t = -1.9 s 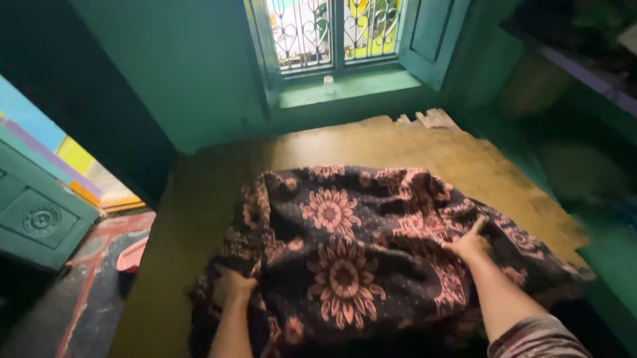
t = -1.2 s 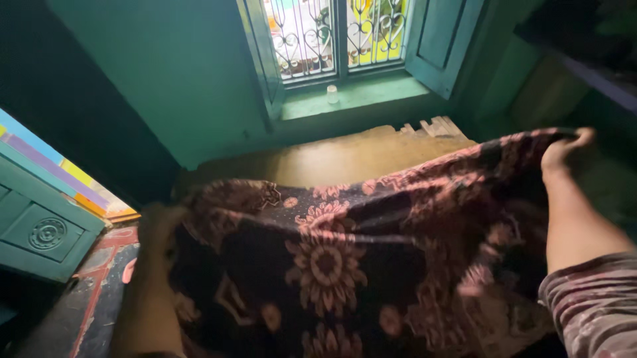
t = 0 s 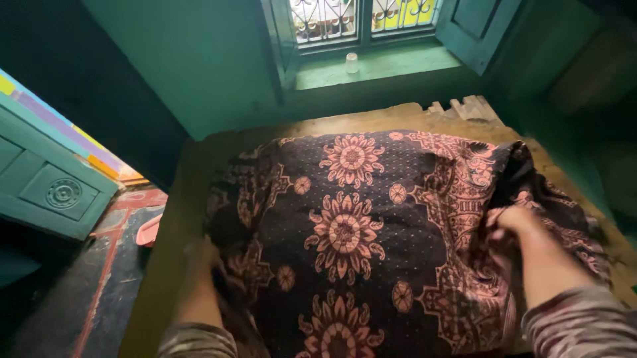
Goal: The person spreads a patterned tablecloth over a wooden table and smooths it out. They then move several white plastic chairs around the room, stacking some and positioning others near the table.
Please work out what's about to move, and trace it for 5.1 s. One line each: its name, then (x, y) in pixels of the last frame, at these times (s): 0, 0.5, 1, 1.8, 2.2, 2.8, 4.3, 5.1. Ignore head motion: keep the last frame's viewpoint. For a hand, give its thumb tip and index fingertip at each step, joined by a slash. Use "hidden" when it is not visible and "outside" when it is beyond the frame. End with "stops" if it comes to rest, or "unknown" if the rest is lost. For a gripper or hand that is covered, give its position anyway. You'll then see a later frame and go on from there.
black and pink patterned tablecloth: (363, 239) (356, 243) (348, 250) (340, 223) (339, 221) (365, 221) (369, 202) (386, 200)
left hand: (226, 243)/(209, 240) (158, 179)/(149, 172) (268, 256)/(250, 229) (373, 209)/(361, 187) (443, 179)/(429, 160) (475, 169)/(456, 144) (443, 179)/(424, 158) (409, 138)/(402, 144)
right hand: (487, 215)/(492, 219) (546, 160)/(551, 162) (416, 217)/(420, 212) (533, 182)/(558, 184) (501, 162)/(501, 168) (480, 154)/(473, 154) (477, 198)/(501, 166) (545, 130)/(546, 129)

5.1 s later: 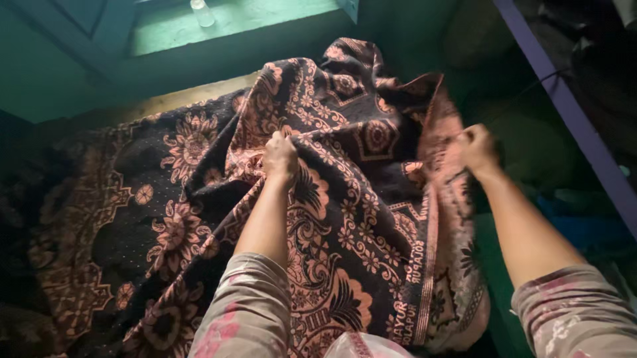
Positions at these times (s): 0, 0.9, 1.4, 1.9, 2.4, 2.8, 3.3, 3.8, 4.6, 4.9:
black and pink patterned tablecloth: (259, 209) (241, 202) (228, 207) (216, 234) (215, 255) (226, 249) (226, 256) (240, 245) (230, 195) (209, 184)
left hand: (289, 136)/(284, 142) (236, 176)/(242, 170) (257, 234)/(242, 204) (193, 202)/(194, 200) (218, 250)/(204, 226) (238, 273)/(223, 241) (214, 262)/(201, 236) (186, 266)/(160, 246) (144, 186)/(144, 184) (66, 94)/(61, 92)
right hand: (459, 135)/(464, 132) (446, 163)/(439, 155) (373, 243)/(395, 216) (489, 212)/(489, 198) (405, 289)/(426, 270) (498, 315)/(509, 307) (321, 293)/(332, 266) (256, 263)/(261, 259) (261, 166)/(281, 155) (265, 98)/(272, 100)

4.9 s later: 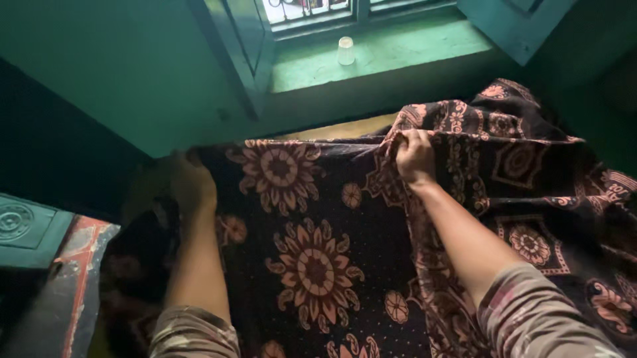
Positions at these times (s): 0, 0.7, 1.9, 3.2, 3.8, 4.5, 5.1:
black and pink patterned tablecloth: (348, 244) (339, 223) (338, 259) outside outside outside (353, 309)
left hand: (197, 155)/(188, 153) (259, 150)/(246, 131) (280, 255)/(262, 232) outside outside outside (164, 343)/(142, 312)
right hand: (399, 141)/(401, 142) (374, 111)/(378, 103) (350, 253)/(367, 217) outside outside outside outside/(355, 328)

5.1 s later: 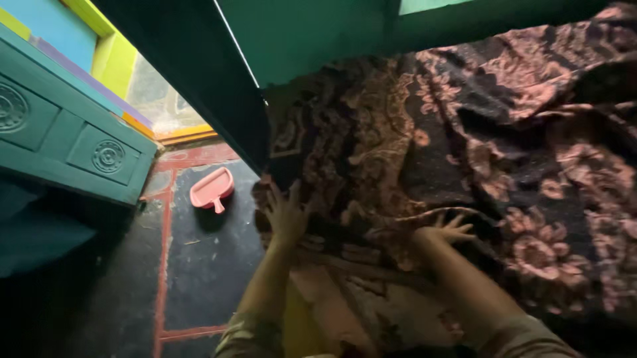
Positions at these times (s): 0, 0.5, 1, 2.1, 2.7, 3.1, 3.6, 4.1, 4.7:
black and pink patterned tablecloth: (458, 174) (452, 142) (458, 146) (437, 140) (437, 140) (437, 140) (436, 141) (434, 154) (419, 154)
teal wooden door leaf with latch: (189, 70) (189, 70) (189, 70) outside outside outside (158, 12) stops
left hand: (311, 198)/(290, 177) (266, 155)/(264, 162) (258, 126)/(251, 127) (225, 48)/(194, 30) (241, 52)/(220, 29) (250, 60)/(229, 37) (293, 125)/(292, 114) (292, 84)/(301, 75) (277, 71)/(278, 65)
right hand: (409, 240)/(439, 210) (413, 221)/(437, 187) (407, 215)/(438, 190) (408, 210)/(432, 186) (404, 206)/(431, 184) (402, 203)/(426, 183) (284, 167)/(304, 150) (306, 165)/(313, 166) (325, 192)/(349, 179)

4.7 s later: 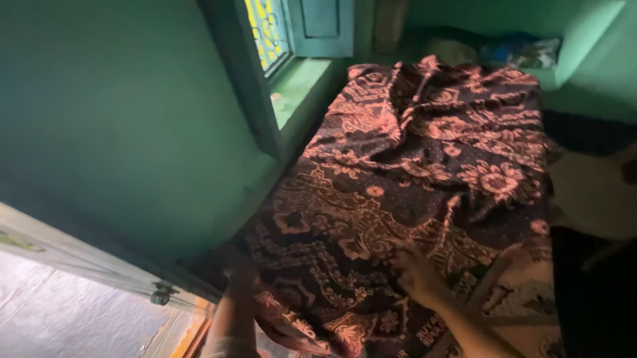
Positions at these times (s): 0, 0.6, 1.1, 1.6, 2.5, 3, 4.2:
black and pink patterned tablecloth: (408, 194) (407, 207) (396, 197) (397, 199) (399, 208) (392, 207) (402, 206)
left hand: (254, 247)/(243, 243) (316, 302)/(303, 296) (432, 326)/(417, 301) outside/(434, 348) outside/(412, 330) (399, 353)/(398, 336) (433, 284)/(417, 249)
right hand: (401, 282)/(403, 253) (490, 317)/(491, 304) (457, 338)/(453, 325) (475, 333)/(469, 314) (484, 341)/(485, 322) (488, 350)/(494, 342) (500, 270)/(493, 243)

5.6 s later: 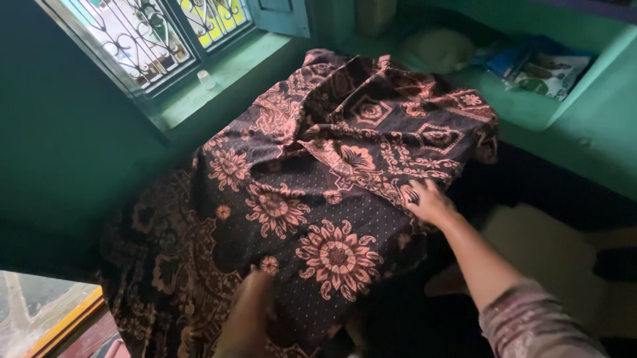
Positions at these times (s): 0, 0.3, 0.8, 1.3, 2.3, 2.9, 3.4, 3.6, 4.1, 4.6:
black and pink patterned tablecloth: (289, 204) (293, 188) (302, 170) (300, 181) (299, 180) (299, 175) (296, 174) (295, 171) (284, 177) (278, 168)
left hand: (275, 300)/(260, 268) (313, 197)/(308, 184) (328, 181)/(321, 182) (318, 173)/(309, 184) (324, 190)/(313, 174) (327, 190)/(314, 174) (311, 160)/(302, 154) (307, 156)/(298, 155) (309, 158)/(297, 162) (311, 138)/(277, 143)
right hand: (408, 206)/(413, 182) (383, 175)/(385, 157) (408, 138)/(417, 120) (448, 115)/(458, 116) (428, 103)/(446, 83) (407, 97)/(405, 90) (356, 105)/(351, 94) (346, 88)/(344, 85) (344, 79)/(344, 78) (328, 64)/(328, 57)

